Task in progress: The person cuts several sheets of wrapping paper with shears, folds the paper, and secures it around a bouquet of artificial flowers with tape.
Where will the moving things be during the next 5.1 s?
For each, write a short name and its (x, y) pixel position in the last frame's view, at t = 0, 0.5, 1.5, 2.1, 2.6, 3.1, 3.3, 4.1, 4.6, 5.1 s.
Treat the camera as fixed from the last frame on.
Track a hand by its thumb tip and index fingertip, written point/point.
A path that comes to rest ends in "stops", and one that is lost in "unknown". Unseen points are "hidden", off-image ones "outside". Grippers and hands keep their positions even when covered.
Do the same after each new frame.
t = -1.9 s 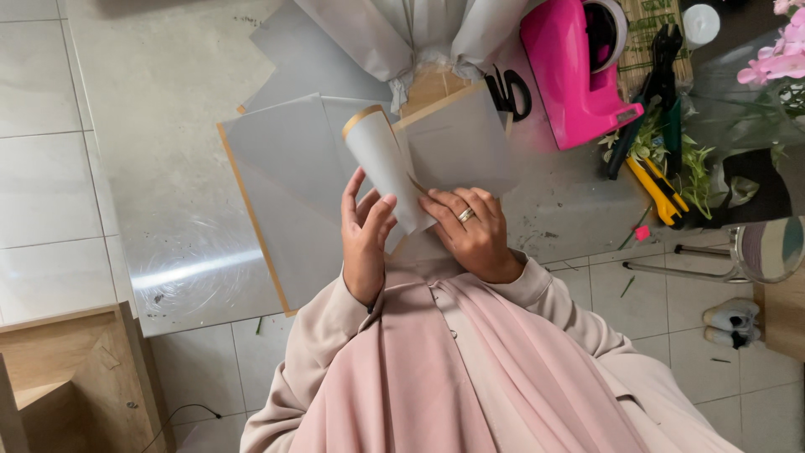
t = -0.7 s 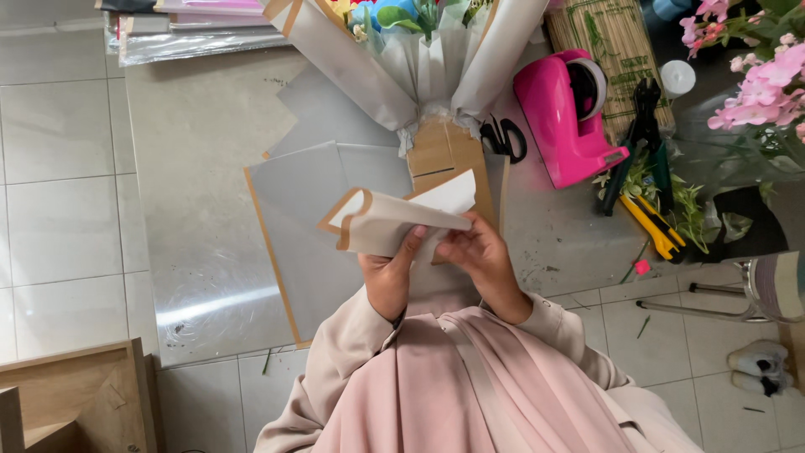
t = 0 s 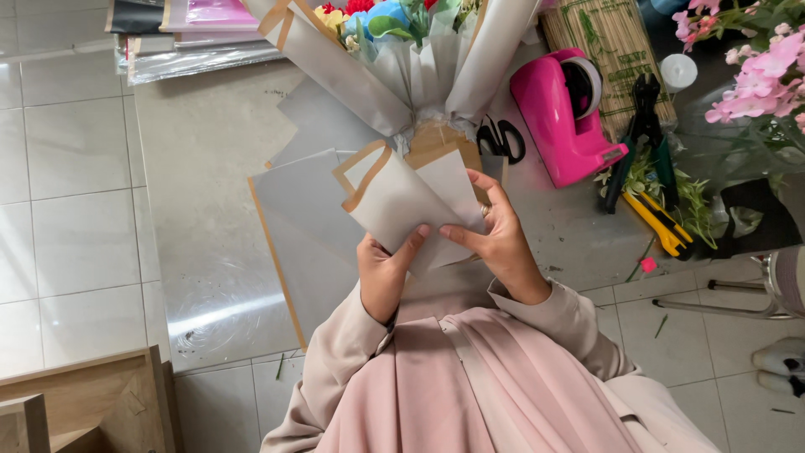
folded grey gold-edged wrapping sheet: (409, 208) (408, 201) (416, 188) (377, 187) (364, 195) (348, 187) (355, 168) (395, 106) (392, 96) (394, 99)
left hand: (437, 236)/(427, 232) (436, 224)/(431, 234) (442, 212)/(436, 213) (424, 210)/(417, 209) (402, 214)/(397, 217) (378, 203)/(377, 203) (405, 217)/(355, 189) (406, 157)/(397, 158) (398, 142)/(384, 135) (395, 158)/(391, 166)
right hand: (443, 238)/(466, 177) (606, 142)/(616, 141) (605, 175)/(601, 182) (440, 227)/(468, 163) (434, 232)/(479, 162) (392, 238)/(384, 227) (418, 190)/(420, 174) (441, 132)/(446, 113) (443, 138)/(430, 122) (437, 137)/(425, 116)

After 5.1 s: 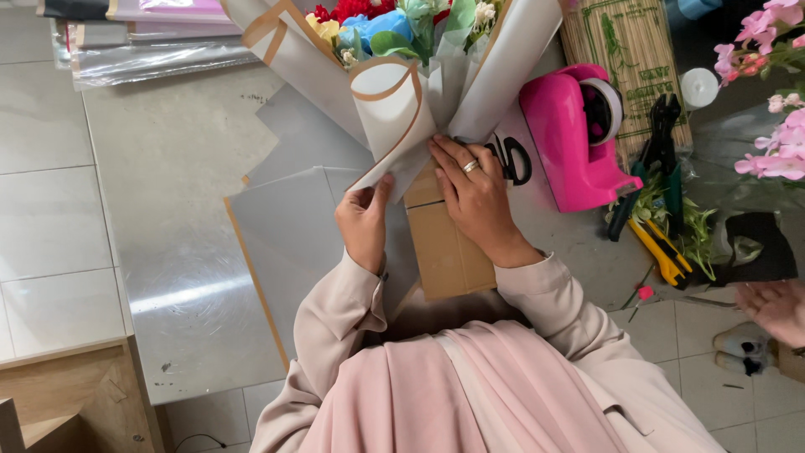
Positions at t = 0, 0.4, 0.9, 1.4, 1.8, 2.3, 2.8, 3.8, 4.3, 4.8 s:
folded grey gold-edged wrapping sheet: (392, 123) (349, 132) (329, 121) (336, 118) (323, 127) (332, 116) (329, 118) (328, 140) (340, 294) (351, 223)
wrapped flower bouquet with cardboard base: (438, 82) (414, 93) (407, 99) (418, 98) (422, 83) (415, 83) (420, 84) (469, 71) (486, 115) (473, 95)
left hand: (391, 186)/(386, 192) (343, 167)/(326, 173) (377, 177)/(339, 174) (398, 173)/(346, 173) (393, 170)/(354, 179) (392, 166)/(355, 176) (391, 168)/(354, 176) (403, 182)/(343, 165) (343, 258)/(313, 210) (366, 272)/(353, 243)
right hand: (440, 174)/(428, 150) (386, 198)/(390, 166) (368, 220)/(370, 180) (391, 228)/(383, 207) (329, 132)/(316, 107) (327, 89)/(338, 79) (313, 101)/(332, 91) (401, 209)/(419, 182) (514, 203)/(544, 226) (431, 225)/(444, 194)

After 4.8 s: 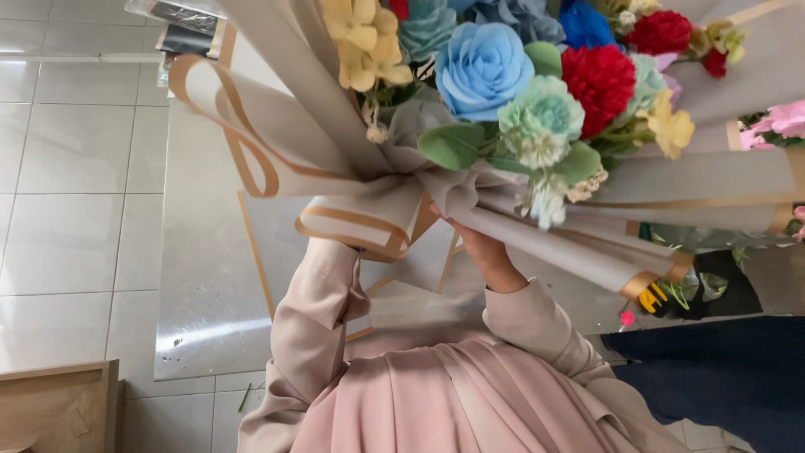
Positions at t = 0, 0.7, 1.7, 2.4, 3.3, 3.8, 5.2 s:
folded grey gold-edged wrapping sheet: (365, 216) (387, 155) (389, 156) (426, 198) (458, 225) (462, 229) (445, 248)
wrapped flower bouquet with cardboard base: (472, 126) (429, 86) (407, 111) (453, 130) (468, 142) (472, 140) (464, 152)
strip of clear tape: hidden hidden (610, 205) hidden (474, 153) (466, 167) (434, 183)
left hand: (373, 257)/(364, 238) (343, 143)/(322, 139) (310, 118)/(325, 118) (390, 138)/(388, 152) (433, 144)/(444, 161) (439, 147)/(447, 159) (445, 166)/(466, 163)
right hand: (433, 215)/(445, 190) (558, 189)/(563, 182) (625, 216)/(625, 213) unknown

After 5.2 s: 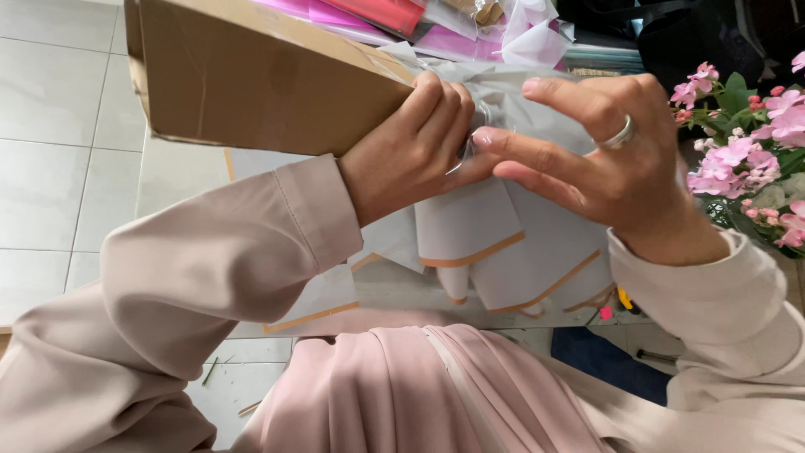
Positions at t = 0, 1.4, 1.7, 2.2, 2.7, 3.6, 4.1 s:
folded grey gold-edged wrapping sheet: (465, 224) (440, 234) (440, 232) (442, 243) (440, 247) (447, 245) (457, 244)
wrapped flower bouquet with cardboard base: (497, 126) (483, 128) (479, 130) (487, 134) (487, 140) (487, 145) (494, 142)
strip of clear tape: (465, 154) (462, 199) (494, 126) (485, 130) (503, 140) (483, 139) (478, 148)
left hand: (474, 139)/(498, 137) (463, 142)/(460, 162) (455, 147)/(457, 169) (465, 156)/(466, 183) (458, 148)/(474, 176) (464, 141)/(472, 168) (467, 151)/(471, 181)
right hand: (494, 164)/(486, 135) (485, 208)/(528, 218) (503, 152)/(597, 79) (464, 157)/(532, 69) (522, 156)/(564, 122) (480, 160)/(521, 139) (467, 160)/(506, 147)

